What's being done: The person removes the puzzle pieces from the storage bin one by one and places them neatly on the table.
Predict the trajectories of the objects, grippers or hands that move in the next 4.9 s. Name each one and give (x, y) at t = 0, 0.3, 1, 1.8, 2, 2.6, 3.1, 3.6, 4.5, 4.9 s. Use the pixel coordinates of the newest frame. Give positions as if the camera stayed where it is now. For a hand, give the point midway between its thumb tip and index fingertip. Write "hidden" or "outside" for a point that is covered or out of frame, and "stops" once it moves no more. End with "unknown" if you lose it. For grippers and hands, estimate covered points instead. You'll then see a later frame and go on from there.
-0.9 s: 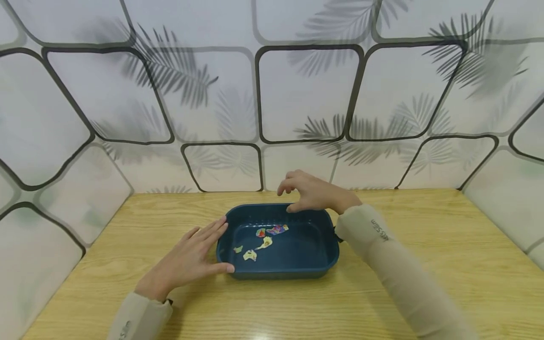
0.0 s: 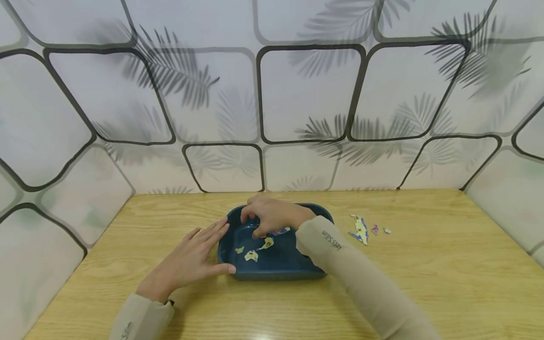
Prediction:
small pale green puzzle piece: (240, 250) (240, 250) (240, 250) (241, 249) (243, 244) (257, 234) (268, 226) (280, 222) (306, 217) (317, 217)
right hand: (247, 230) (243, 239) (239, 248) (242, 248) (246, 245) (258, 235) (270, 227) (282, 222) (307, 219) (318, 219)

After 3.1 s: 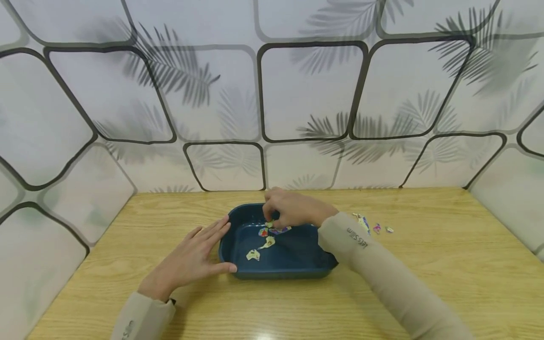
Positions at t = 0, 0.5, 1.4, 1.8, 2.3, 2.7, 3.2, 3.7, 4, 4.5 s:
small pale green puzzle piece: (269, 225) (281, 221) (308, 216) (318, 216) (332, 217) (343, 219) (364, 218) (381, 222) (391, 225) (400, 229)
right hand: (271, 226) (283, 221) (308, 218) (320, 218) (334, 219) (343, 220) (363, 218) (382, 222) (391, 224) (400, 227)

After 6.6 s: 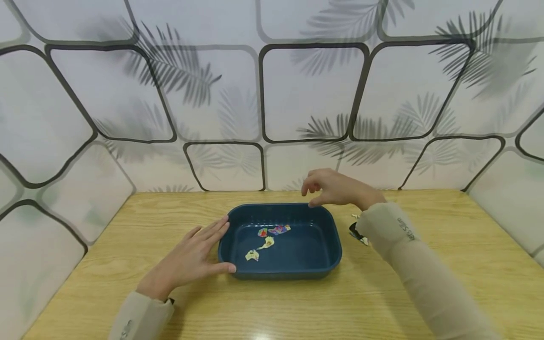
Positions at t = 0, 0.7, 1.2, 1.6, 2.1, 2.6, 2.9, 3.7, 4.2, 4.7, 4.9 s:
long purple puzzle piece: (280, 230) (280, 230) (280, 230) (278, 230) (282, 236) (282, 237) (282, 236) (278, 230) (283, 219) (297, 213) (303, 211)
right hand: (305, 202) (283, 219) (278, 227) (279, 226) (288, 233) (283, 235) (282, 238) (277, 232) (282, 220) (296, 214) (303, 213)

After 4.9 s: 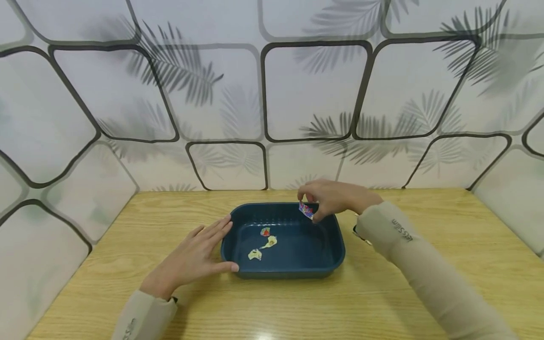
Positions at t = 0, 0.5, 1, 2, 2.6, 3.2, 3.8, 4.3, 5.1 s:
long purple puzzle piece: (306, 211) (324, 207) (344, 204) (388, 210) (408, 221) (415, 228) stops
right hand: (306, 212) (322, 209) (343, 207) (387, 213) (408, 222) (418, 228) (398, 212) (348, 202) (296, 203)

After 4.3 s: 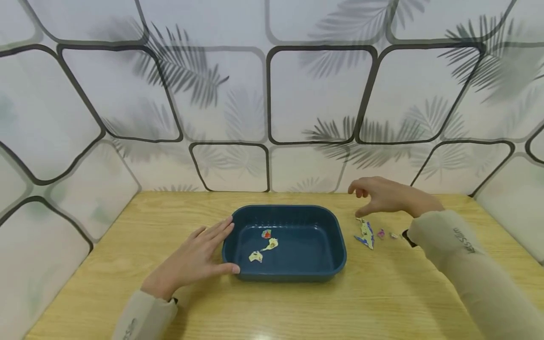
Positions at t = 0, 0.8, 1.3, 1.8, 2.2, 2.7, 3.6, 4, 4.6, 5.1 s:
right hand: (350, 206) (298, 205) (285, 215) (274, 223) (267, 232) (270, 231) (266, 236) (265, 236) (265, 237) (270, 236)

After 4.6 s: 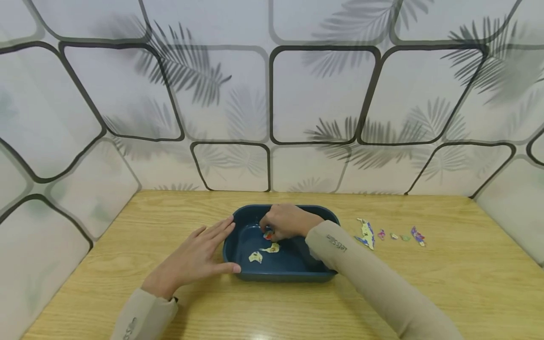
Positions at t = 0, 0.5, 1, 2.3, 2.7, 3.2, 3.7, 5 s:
red and teal puzzle piece: (269, 236) (272, 233) (281, 223) (314, 206) (325, 205) (345, 204) (367, 209) (410, 222)
right hand: (266, 237) (271, 236) (280, 225) (314, 209) (324, 208) (343, 207) (365, 212) (406, 224)

